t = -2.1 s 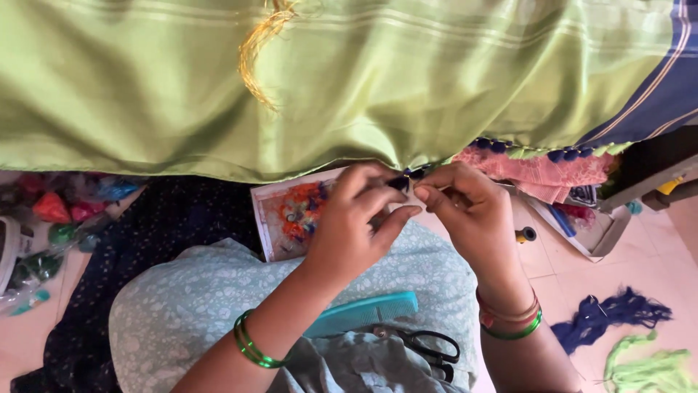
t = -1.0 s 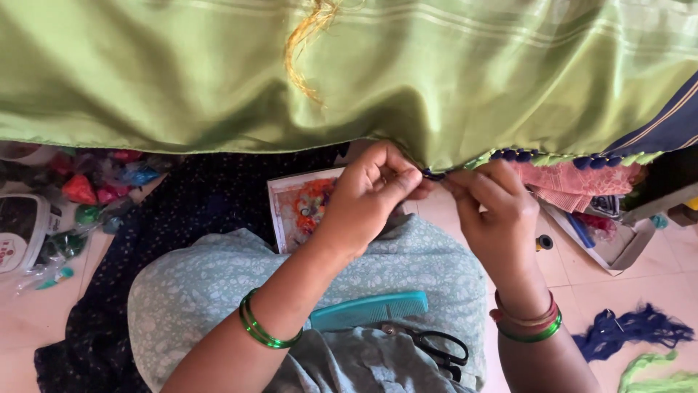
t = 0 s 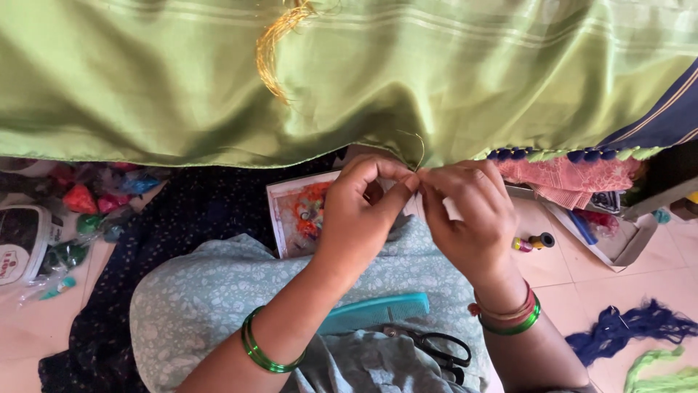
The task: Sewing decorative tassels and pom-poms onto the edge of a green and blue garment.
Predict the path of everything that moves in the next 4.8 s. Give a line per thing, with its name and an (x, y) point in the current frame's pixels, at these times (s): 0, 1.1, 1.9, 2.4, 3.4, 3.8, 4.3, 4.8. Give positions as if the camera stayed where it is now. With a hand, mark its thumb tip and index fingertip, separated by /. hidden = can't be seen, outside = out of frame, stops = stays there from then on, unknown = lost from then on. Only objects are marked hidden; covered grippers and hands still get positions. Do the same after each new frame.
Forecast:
green and blue satin garment: (373, 79) (394, 81) (396, 81) (384, 91) (406, 90) (398, 88) (395, 84) (379, 84)
black-handled scissors: (425, 343) (425, 343) (425, 343) (425, 343) (512, 284) (501, 257) (549, 227) (511, 197)
navy thread bundle: hidden (430, 183) (420, 203) (412, 163) (425, 159) (394, 204) (421, 172) (406, 189)
gold thread strand: (419, 151) (439, 179) (435, 184) (418, 163) (422, 161) hidden hidden hidden
left hand: (414, 182)/(409, 182) (430, 199)/(424, 194) (414, 175)/(406, 180) (414, 181)/(412, 181) (412, 167)/(409, 172) (408, 163)/(407, 163) (430, 157)/(434, 152) (417, 169)/(425, 172)
right hand: (429, 182)/(430, 167) (444, 196)/(447, 185) (458, 188)/(470, 193) (424, 284)/(421, 279) (537, 329)/(526, 320) (513, 306)/(526, 299) (556, 287)/(583, 258) (521, 255)/(560, 220)

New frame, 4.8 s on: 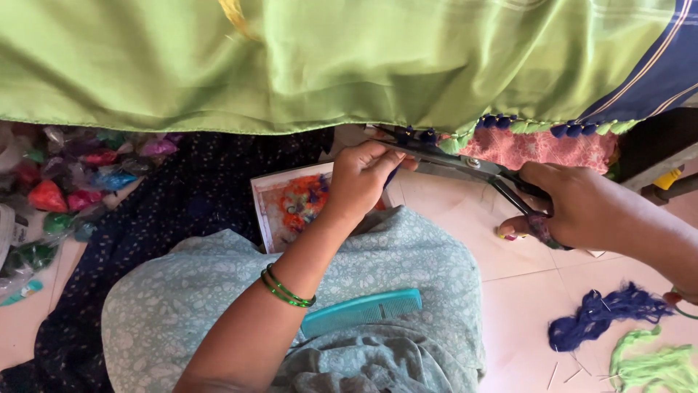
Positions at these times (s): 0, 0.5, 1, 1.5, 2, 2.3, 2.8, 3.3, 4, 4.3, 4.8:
green and blue satin garment: (360, 57) (347, 72) (347, 72) (347, 72) (347, 72) (347, 72) (347, 72) (413, 60) (400, 55) (411, 50) (408, 51)
black-handled scissors: (491, 172) (486, 206) (415, 326) (414, 312) stops
navy thread bundle: (390, 175) (372, 198) (298, 297) (291, 274) (465, 193) (385, 256) (585, 252) (442, 243) (407, 200) (408, 194) (404, 196)
left hand: (400, 154)/(408, 157) (384, 178)/(393, 185) (285, 352)/(292, 361) (241, 305)/(254, 313) (365, 249)/(357, 243) (380, 282)/(372, 281) (352, 199)/(349, 182) (437, 145)/(436, 134) (406, 167)/(406, 161) (409, 171)/(413, 155) (413, 165)/(419, 172)
right hand: (503, 232)/(537, 196) (500, 255)/(516, 234) (441, 328)/(429, 318) (343, 232)/(336, 227) (414, 223)/(422, 204) (411, 248)/(411, 247) (627, 237)/(621, 239) (442, 218)/(443, 211) (419, 185)/(412, 187) (423, 187)/(416, 186) (420, 180)/(422, 174)

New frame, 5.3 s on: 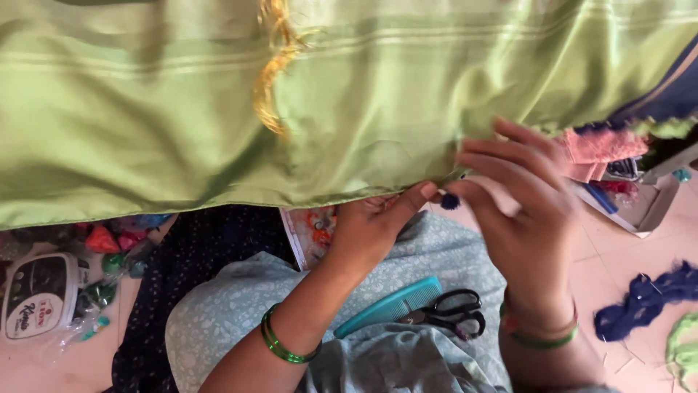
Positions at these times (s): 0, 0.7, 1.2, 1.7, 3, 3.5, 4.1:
green and blue satin garment: (365, 98) (362, 96) (365, 92) (366, 90) (338, 114) (346, 113) (352, 102)
turquoise comb: (388, 307) (388, 307) (388, 307) (388, 307) (388, 307) (382, 297) (505, 207)
navy thread bundle: (409, 208) (415, 195) (551, 128) (528, 241) (398, 215) (395, 181) (395, 189)
left hand: (425, 190)/(431, 182) (412, 169)/(434, 175) (404, 165)/(420, 171) (412, 185)/(415, 171) (408, 175)/(403, 160) (400, 160)/(402, 147) (401, 171)/(395, 193)
right hand: (467, 178)/(473, 162) (465, 150)/(476, 148) unknown

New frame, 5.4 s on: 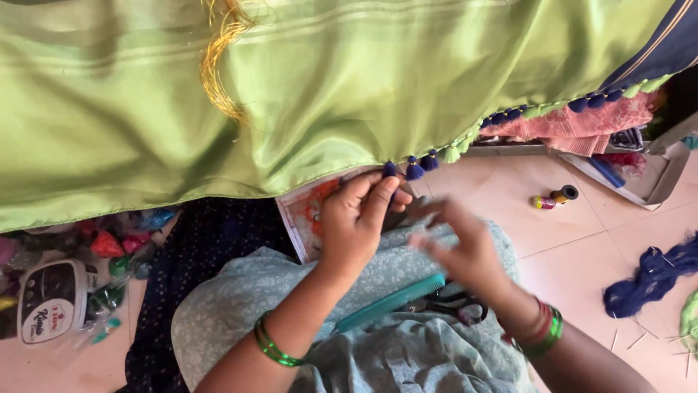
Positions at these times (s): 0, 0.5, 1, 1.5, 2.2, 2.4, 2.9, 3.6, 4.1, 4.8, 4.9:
green and blue satin garment: (333, 85) (356, 85) (348, 87) (347, 86) (344, 86) (347, 90) (354, 90) (353, 82) (342, 78) (350, 79) (347, 75)
navy thread bundle: (389, 175) (397, 224) (399, 217) (402, 210) (396, 226) (397, 212) (398, 194) (401, 205) (403, 212) stops
gold thread strand: hidden hidden hidden hidden hidden hidden hidden hidden hidden (288, 32) (332, 47)
left hand: (395, 182)/(402, 180) (406, 182)/(403, 165) (399, 190)/(399, 184) (403, 166)/(405, 168) (398, 182)/(413, 184) (400, 184)/(414, 187) (386, 184)/(392, 174) (406, 186)/(404, 179) (408, 176)/(415, 178) (417, 167)/(426, 169) (414, 166)/(424, 168)
right hand: (408, 249)/(407, 222) (416, 183)/(407, 179) (407, 172)/(402, 168) (416, 202)/(395, 208) (400, 227)/(385, 243) (403, 225)/(390, 219) (409, 167)/(402, 171) (416, 162)/(409, 159) (415, 190)/(403, 195) (321, 43)/(317, 20) (332, 31)/(332, 27)

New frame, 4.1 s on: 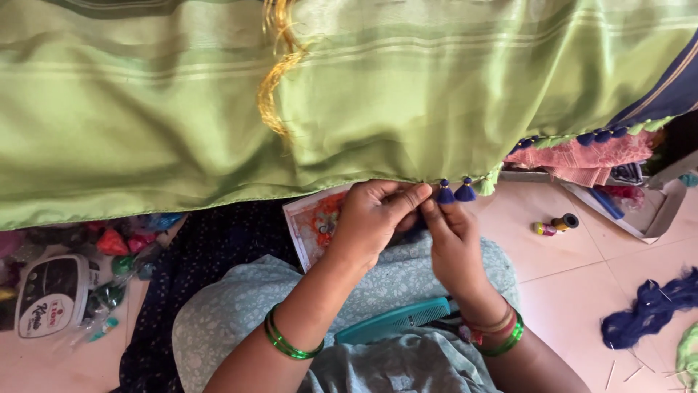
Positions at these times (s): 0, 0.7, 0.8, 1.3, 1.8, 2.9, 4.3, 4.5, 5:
green and blue satin garment: (365, 93) (373, 94) (370, 90) (369, 94) (376, 97) (373, 96) (328, 80) (326, 84) (319, 77)
navy thread bundle: (417, 224) (416, 225) (416, 225) (415, 227) (417, 196) (419, 201) (384, 218) (387, 211) (393, 195)
gold thread strand: hidden (332, 49) (372, 65) (413, 163) hidden (419, 231) (401, 197) (412, 179) (395, 161)
left hand: (424, 189)/(430, 191) (433, 180)/(440, 184) (431, 180)/(439, 182) (431, 190)/(438, 194) (407, 178)/(417, 181) (413, 179)/(426, 186) (404, 188)/(412, 188) (404, 185)/(409, 180) (400, 183)/(410, 182)
right hand: (429, 203)/(417, 207) (361, 61)/(360, 40) (374, 51)/(375, 47) (466, 224)/(459, 224) (666, 221)/(683, 228) (452, 251)/(474, 241) (441, 194)/(416, 182) (452, 201)/(425, 182) (367, 187)/(323, 183)

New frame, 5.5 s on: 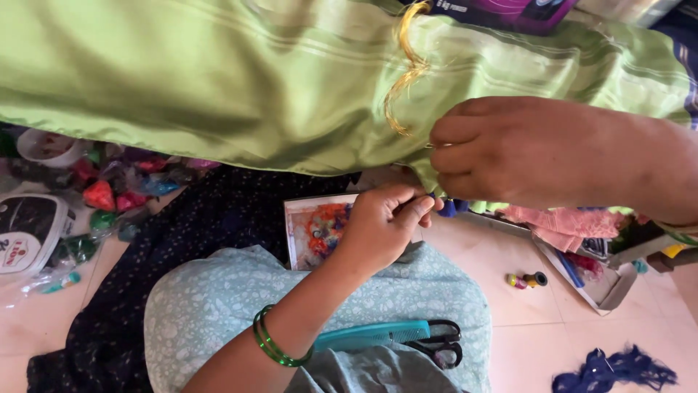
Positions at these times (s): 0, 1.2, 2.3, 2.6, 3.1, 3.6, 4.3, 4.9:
green and blue satin garment: (376, 96) (383, 93) (386, 96) (395, 105) (394, 101) (406, 110) (409, 117) (404, 113)
navy thread bundle: (430, 198) (407, 203) (399, 204) (407, 210) (388, 203) (400, 206) (414, 210) (421, 228)
gold thread strand: (430, 158) (429, 209) (431, 206) (431, 205) (408, 185) (416, 189) (450, 201) (434, 201)
left hand: (430, 202)/(437, 205) (419, 204)/(417, 203) (414, 209)/(413, 204) (416, 213)/(416, 206) (406, 203)/(402, 198) (416, 212)/(422, 201) (422, 213)/(420, 204) (424, 207)/(417, 203)
right hand: (489, 182)/(459, 182) (439, 195)/(432, 171) (432, 198)/(427, 179) (455, 231)/(444, 220) (414, 171)/(400, 167) (424, 178)/(421, 172) (475, 205)/(476, 199) (438, 209)/(436, 211)

